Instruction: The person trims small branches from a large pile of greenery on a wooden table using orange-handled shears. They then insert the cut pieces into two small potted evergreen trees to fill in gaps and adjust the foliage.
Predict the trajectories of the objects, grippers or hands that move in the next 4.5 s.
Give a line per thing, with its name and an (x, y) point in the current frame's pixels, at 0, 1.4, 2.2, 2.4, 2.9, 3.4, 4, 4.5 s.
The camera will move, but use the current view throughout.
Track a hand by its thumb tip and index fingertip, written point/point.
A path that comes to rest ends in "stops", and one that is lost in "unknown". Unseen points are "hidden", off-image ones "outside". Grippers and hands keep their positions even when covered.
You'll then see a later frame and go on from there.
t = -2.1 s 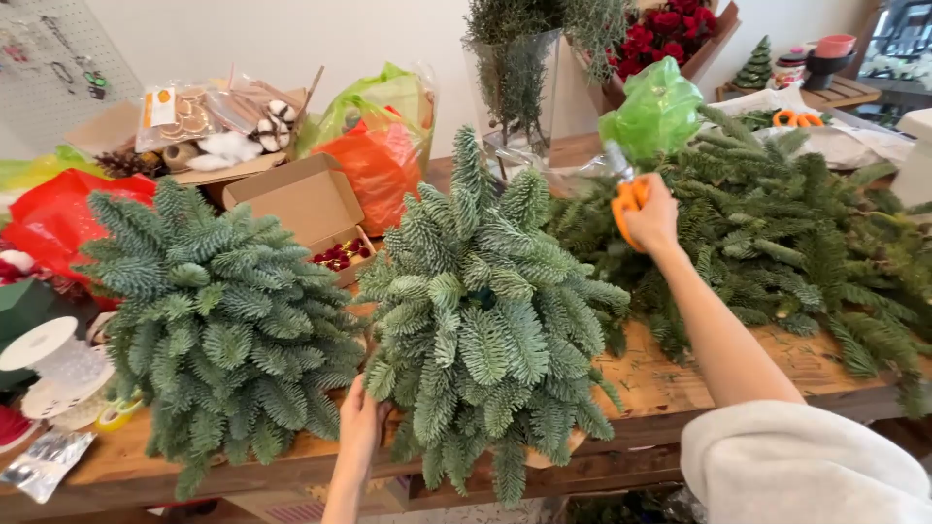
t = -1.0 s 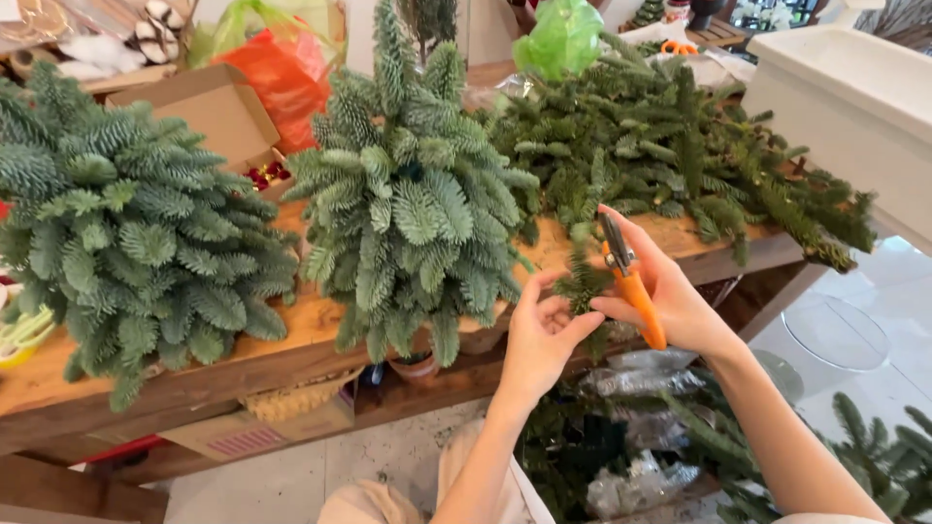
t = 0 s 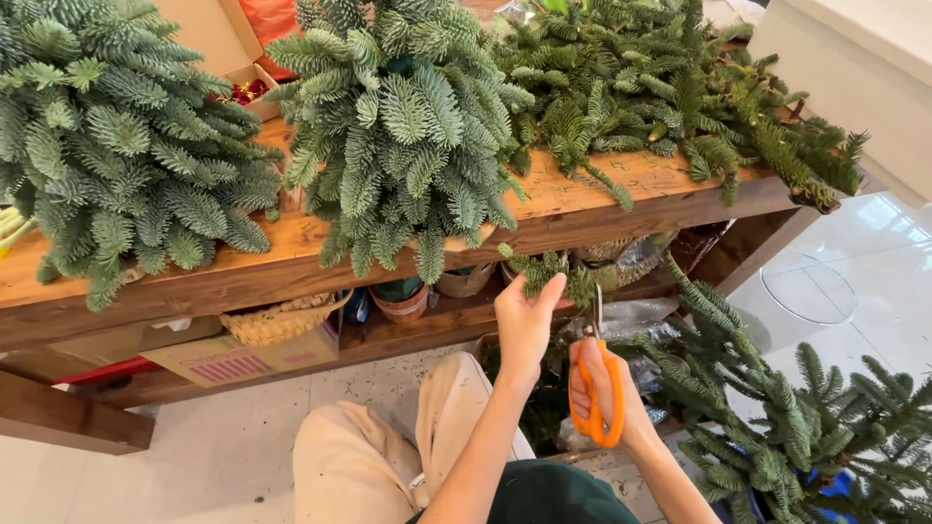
orange-handled shears: (597, 371) (615, 379) (620, 394) (619, 394) (622, 393) (634, 392) (638, 356) (572, 153)
branched fir sprig: (548, 274) (552, 291) (560, 296) (559, 296) (560, 299) (568, 301) (541, 278) (473, 271)
left hand: (562, 276)/(521, 268) (563, 296)/(540, 282) (571, 302)/(570, 308) (571, 301)/(568, 308) (571, 305)/(570, 311) (578, 311)/(571, 304) (556, 289)/(555, 284) (493, 279)/(486, 283)
right hand: (583, 334)/(571, 367) (596, 375)/(603, 393) (623, 375)/(617, 418) (622, 372)/(612, 418) (616, 366)/(608, 404) (621, 377)/(612, 406) (610, 364)/(627, 363) (570, 159)/(592, 138)

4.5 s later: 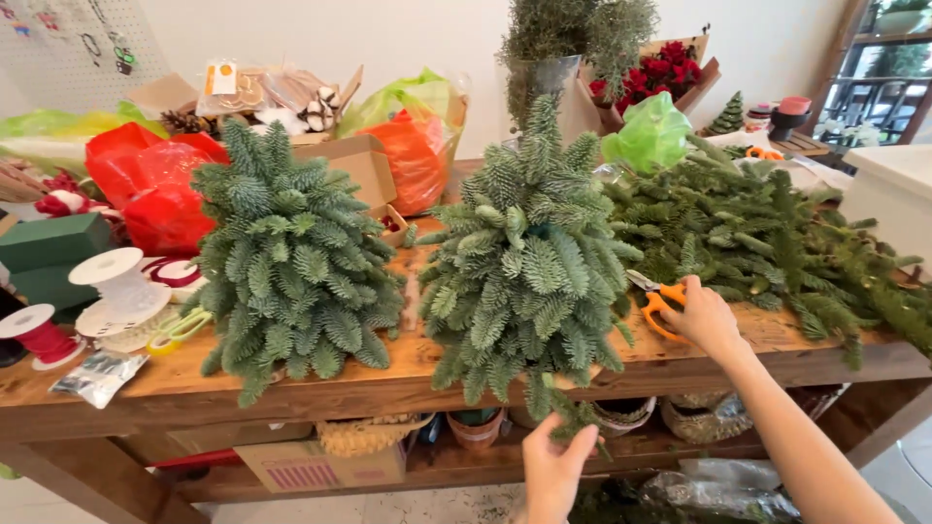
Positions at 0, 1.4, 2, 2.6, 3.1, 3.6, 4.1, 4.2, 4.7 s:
branched fir sprig: (574, 415) (621, 217) (602, 213) (592, 208) (587, 210) (585, 214) (586, 213) (583, 210) (591, 216)
left hand: (595, 425)/(587, 428) (416, 277)/(406, 300) (439, 338)/(417, 324) (438, 344)/(419, 327) (439, 346)/(423, 330) stops
right hand: (660, 308)/(682, 290) (574, 241)/(584, 224) (565, 230)/(607, 259) (560, 232)/(564, 239) (559, 233)/(563, 228) (560, 238)/(561, 234) (562, 244)/(574, 260) (561, 243)/(588, 263) (565, 243)/(604, 266)

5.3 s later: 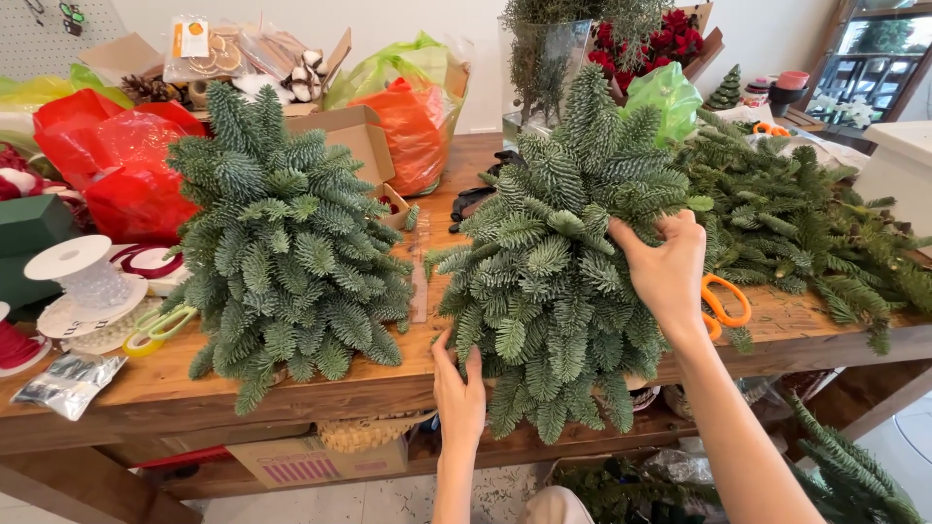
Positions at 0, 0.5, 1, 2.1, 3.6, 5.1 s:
orange-handled shears: (718, 303) (718, 303) (718, 303) (718, 303) (718, 303) (693, 300)
small fir tree with pointed top: (558, 265) (558, 267) (559, 266) (559, 270) (558, 273) (504, 258)
left hand: (472, 348)/(454, 329) (475, 347)/(457, 328) (472, 346)/(455, 326) (472, 349)/(454, 327) (462, 378)/(446, 366) (442, 368)/(412, 344)
right hand: (608, 221)/(657, 260) (606, 222)/(638, 252) (613, 223)/(646, 248) (669, 251)/(674, 254) (705, 320)/(677, 315) (696, 320)/(699, 290)

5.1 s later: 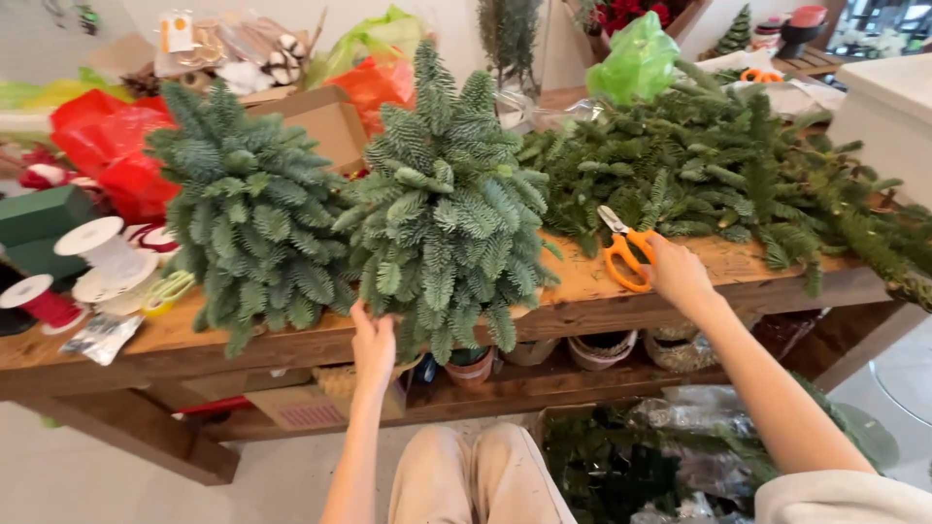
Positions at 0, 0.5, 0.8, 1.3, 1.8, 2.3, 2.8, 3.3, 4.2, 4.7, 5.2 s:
orange-handled shears: (628, 250) (671, 194) (591, 123) (590, 145) (698, 355) (698, 464) (687, 479) (699, 490) (715, 502) (717, 518) (720, 514)
small fir tree with pointed top: (444, 218) (450, 221) (449, 232) (457, 227) (455, 241) stops
slender fir sprig: hidden hidden hidden hidden (658, 309) (608, 330) (630, 370) (625, 379) (639, 394) (631, 397) (643, 406)
left hand: (391, 317)/(368, 297) (381, 325)/(359, 301) (392, 332)/(366, 311) (394, 330)/(369, 305) (628, 369)/(625, 344) (635, 337)/(630, 334) (655, 376)/(654, 380) (642, 385)/(647, 389) (653, 410)/(656, 397) (638, 402)/(643, 390) (649, 415)/(657, 401)
right hand: (642, 270)/(648, 241) (641, 224)/(669, 178) (569, 141)/(599, 121) (573, 138)/(589, 128) (681, 351)/(680, 336) (684, 435)/(666, 413) (671, 450)/(648, 432) (682, 457)/(665, 475) (677, 499)/(712, 491) (701, 499)/(687, 523) (702, 492)/(693, 523)

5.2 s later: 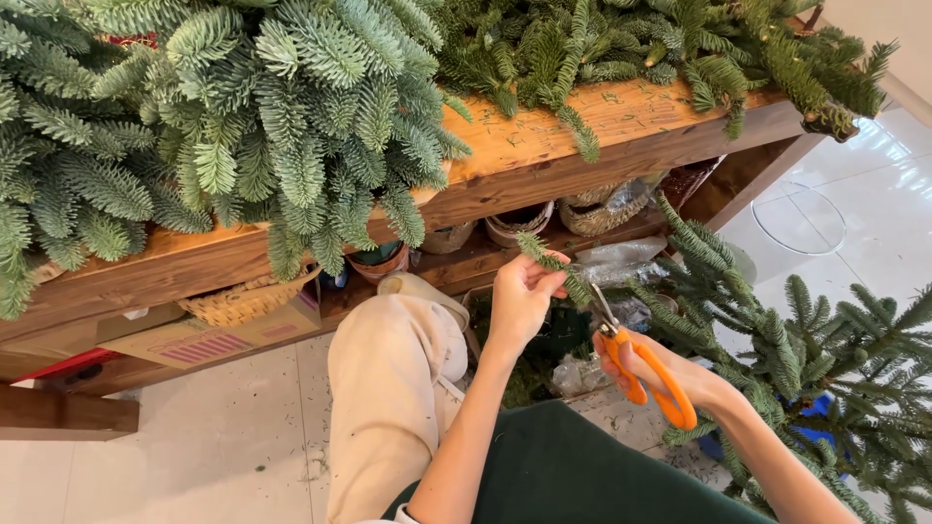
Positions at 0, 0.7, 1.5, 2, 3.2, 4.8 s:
orange-handled shears: (632, 360) (637, 361) (632, 362) (633, 358) (633, 362) (531, 60)
slender fir sprig: (555, 268) (553, 272) (556, 272) (552, 271) (547, 270) (474, 252)
left hand: (562, 275)/(569, 260) (563, 279)/(573, 262) (562, 277)/(573, 261) (561, 278)/(569, 262) (557, 283)/(563, 269) (497, 245)/(494, 243)
right hand: (614, 342)/(605, 369) (611, 347)/(609, 371) (614, 340)/(608, 377) (611, 342)/(611, 369) (605, 354)/(614, 376) (528, 74)/(540, 24)

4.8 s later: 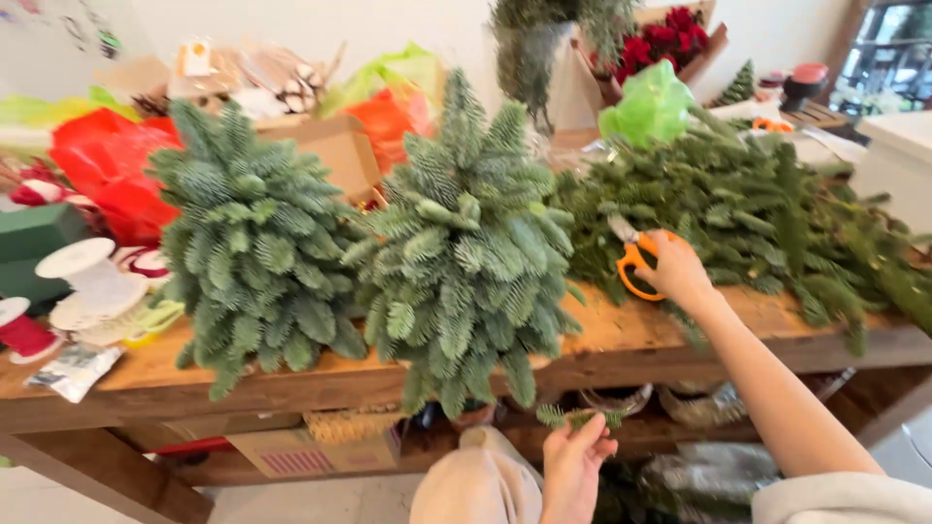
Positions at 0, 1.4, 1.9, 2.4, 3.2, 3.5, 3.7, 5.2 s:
slender fir sprig: (577, 419) hidden hidden hidden hidden hidden hidden (658, 377)
right hand: (635, 271)/(647, 236) (562, 190)/(541, 195) (548, 190)/(546, 191) (535, 189)/(550, 194) (531, 191)/(548, 206) (536, 196)/(575, 204) (535, 197)/(576, 201) (665, 369)/(659, 368)

